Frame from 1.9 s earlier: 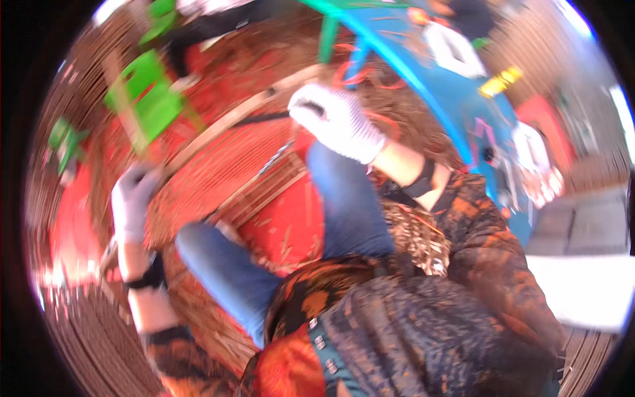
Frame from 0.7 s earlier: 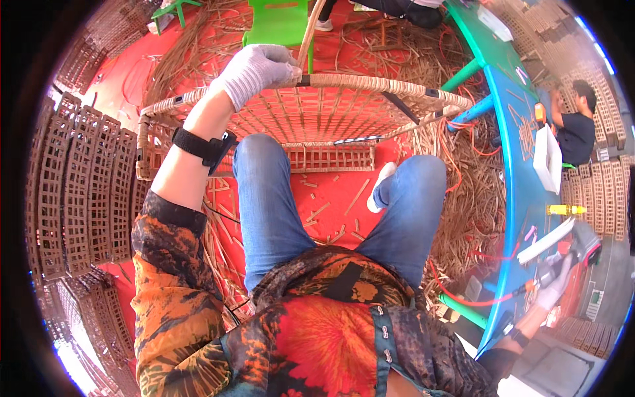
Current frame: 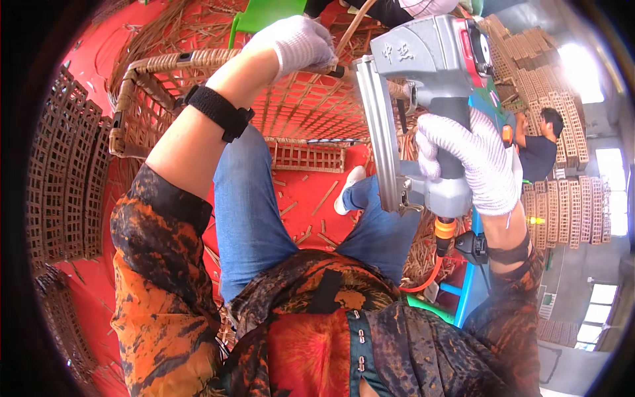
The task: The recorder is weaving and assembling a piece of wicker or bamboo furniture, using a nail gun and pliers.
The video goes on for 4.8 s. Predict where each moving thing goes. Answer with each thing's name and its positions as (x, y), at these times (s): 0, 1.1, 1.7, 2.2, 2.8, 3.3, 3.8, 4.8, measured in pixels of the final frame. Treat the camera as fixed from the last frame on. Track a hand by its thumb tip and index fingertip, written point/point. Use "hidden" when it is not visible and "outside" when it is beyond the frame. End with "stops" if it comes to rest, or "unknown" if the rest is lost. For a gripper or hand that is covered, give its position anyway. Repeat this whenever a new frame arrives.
woven wicker panel: (288, 107) (287, 106) (289, 105) (289, 104) (289, 105) (293, 110) (309, 106) (331, 109)
grey pneumatic nail gun: (432, 109) (407, 94) (408, 89) (410, 86) (409, 87) (414, 95) (503, 208) hidden
tan wicker strip: (355, 24) (348, 26) (346, 27) (346, 27) (346, 27) (342, 23) (339, 19) (334, 63)
left hand: (330, 59)/(323, 57) (328, 49)/(325, 49) (328, 50)/(320, 48) (329, 50)/(322, 50) (327, 48)/(320, 46) (335, 50)/(320, 47) (320, 60)/(322, 45) (302, 87)/(323, 64)
right hand: (431, 117)/(424, 124) (401, 98)/(408, 119) (406, 91)/(401, 97) (406, 82)/(414, 105) (400, 81)/(411, 105) (400, 95)/(406, 111) (499, 210)/(498, 212) (491, 161)/(493, 149)

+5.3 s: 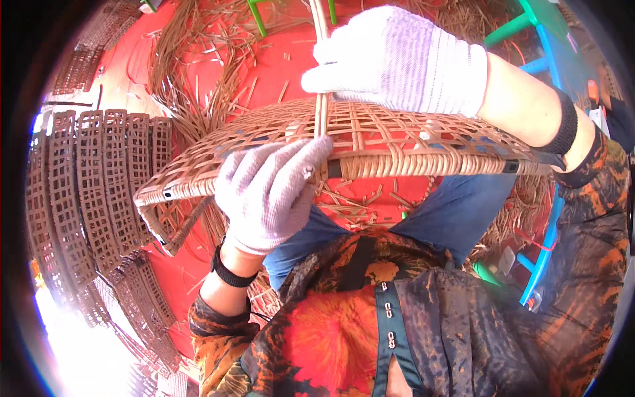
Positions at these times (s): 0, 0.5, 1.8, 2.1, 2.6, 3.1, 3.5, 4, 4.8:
woven wicker panel: (342, 144) (336, 150) (322, 134) (324, 133) (328, 133) (272, 117) (273, 123) (278, 143) (317, 121)
tan wicker strip: (322, 60) (297, 90) (370, 95) (377, 104) (356, 76) (358, 41) (354, 54) (327, 165) (290, 156)
left hand: (299, 170)/(326, 137) (305, 186)/(321, 165) (311, 157)/(314, 141) (312, 153)/(316, 135) (307, 139)/(315, 120) (318, 146)/(313, 133) (337, 120)/(346, 120) (307, 231)/(301, 229) (290, 118)/(304, 92)
right hand: (345, 81)/(329, 75) (304, 71)/(264, 22) (347, 109)/(336, 100) (347, 116)/(338, 96) (349, 96)/(337, 90) (348, 78)/(350, 72) (354, 86)/(346, 83) (374, 162)/(347, 152) (288, 179)/(285, 169)

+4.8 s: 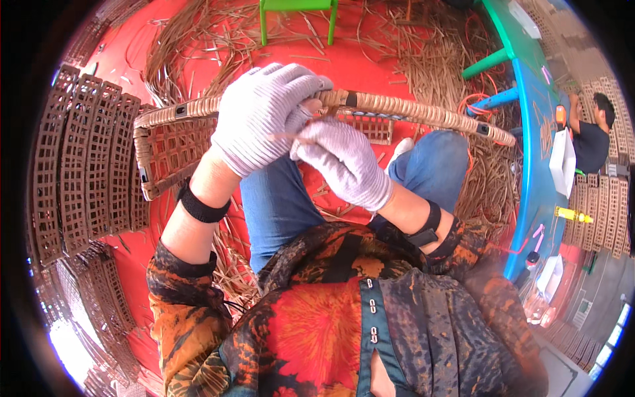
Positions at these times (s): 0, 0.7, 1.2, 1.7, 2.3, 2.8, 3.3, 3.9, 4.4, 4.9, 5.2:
woven wicker panel: (332, 107) (325, 119) (336, 113) (339, 113) (334, 113) (334, 113) (333, 112) (338, 115) (330, 110) (343, 92) (334, 81)
tan wicker strip: (303, 134) (324, 41) (406, 63) (335, 45) (329, 43) (348, 42) (355, 42) (378, 86) (374, 107) (354, 36) (342, 23)
left hand: (308, 103)/(324, 83) (338, 106)/(329, 86) (340, 109)/(329, 97) (338, 114)/(326, 98) (345, 115)/(324, 103) (343, 114)/(325, 101) (344, 113)/(327, 99) (347, 124)/(332, 104) (347, 132)/(336, 101) (344, 69)/(341, 50) (335, 52)/(331, 39)
right hand: (297, 154)/(296, 145) (327, 85)/(318, 79) (445, 33)/(421, 32) (407, 44)/(383, 19) (344, 35)/(332, 20) (347, 40)/(362, 23) (396, 44)/(375, 34) (389, 75)/(377, 64) (382, 97)/(375, 85) (369, 47)/(374, 43) (351, 85)/(356, 78)

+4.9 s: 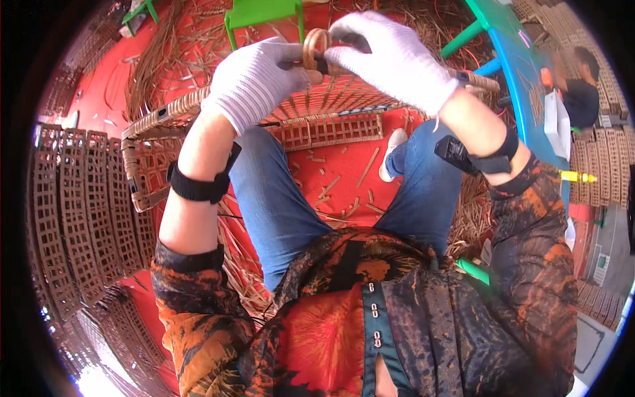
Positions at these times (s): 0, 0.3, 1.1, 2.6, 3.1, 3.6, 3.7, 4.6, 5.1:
woven wicker panel: (317, 104) (306, 94) (310, 91) (309, 93) (303, 96) (306, 99) stops
tan wicker strip: (316, 45) (303, 32) (325, 100) (312, 97) (323, 89) (329, 96) (330, 98) (315, 99) (311, 102)
left hand: (313, 80)/(307, 61) (301, 64)/(296, 50) (296, 70)/(297, 48) (308, 79)/(309, 58) (300, 76)/(311, 53) (293, 73)/(307, 55) (297, 78)/(308, 60) (303, 75)/(307, 54) (310, 80)/(311, 59)
right hand: (333, 53)/(338, 47) (324, 96)/(329, 86) (333, 139)/(334, 149) (326, 149)/(336, 139) (319, 131)/(314, 122) (331, 137)/(327, 131) (336, 137)/(332, 133) (312, 136)/(309, 134) (306, 135)/(301, 150)

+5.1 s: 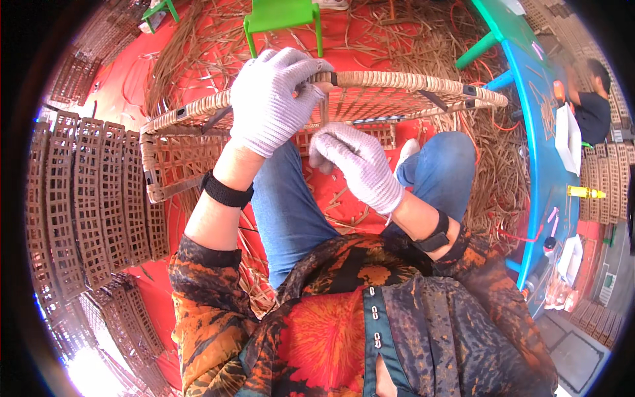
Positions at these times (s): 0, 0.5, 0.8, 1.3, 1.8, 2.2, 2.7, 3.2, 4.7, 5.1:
woven wicker panel: (322, 109) (326, 123) (323, 121) (318, 122) (326, 142) (325, 146) (301, 150) (297, 153) (313, 152) (321, 124)
tan wicker strip: (324, 109) (344, 104) (339, 112) (328, 114) (351, 104) (366, 134) (362, 157) (367, 168) (360, 159) (321, 89)
left hand: (324, 88)/(325, 68) (322, 109)/(326, 93) (316, 102)/(328, 82) (316, 97)/(327, 84) (332, 143)/(325, 126) (333, 171)/(333, 150) (332, 180)/(336, 157) (340, 189)/(330, 175) (332, 178)/(326, 162) (313, 111)/(293, 88)
right hand: (319, 140)/(313, 154) (372, 72)/(362, 83) (359, 112)/(353, 122) (334, 135)/(323, 130) (372, 59)/(363, 61) (391, 169)/(359, 151) (381, 186)/(355, 163) (378, 194)/(359, 167) (426, 177)/(415, 136) (415, 149)/(426, 132)

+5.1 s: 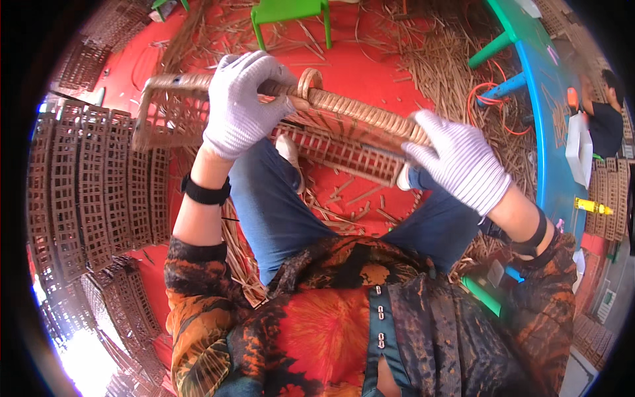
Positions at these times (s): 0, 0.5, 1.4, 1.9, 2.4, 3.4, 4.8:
woven wicker panel: (308, 119) (321, 116) (369, 125) (354, 138) (360, 139) (345, 139) (359, 138)
tan wicker strip: (310, 82) (309, 68) (361, 48) (365, 50) (373, 52) (382, 52) (370, 75)
left hand: (301, 105)/(280, 82) (300, 86)/(292, 89) (349, 44)/(357, 43) (354, 49)/(359, 49) (368, 48)/(372, 50) (352, 52)/(359, 50) (368, 50)/(369, 56)
right hand: (408, 148)/(421, 130) (399, 165)/(408, 144) (344, 178)/(354, 152) (386, 79)/(376, 73) (373, 71)/(358, 73) (387, 60)/(380, 57) (378, 81)/(372, 88)

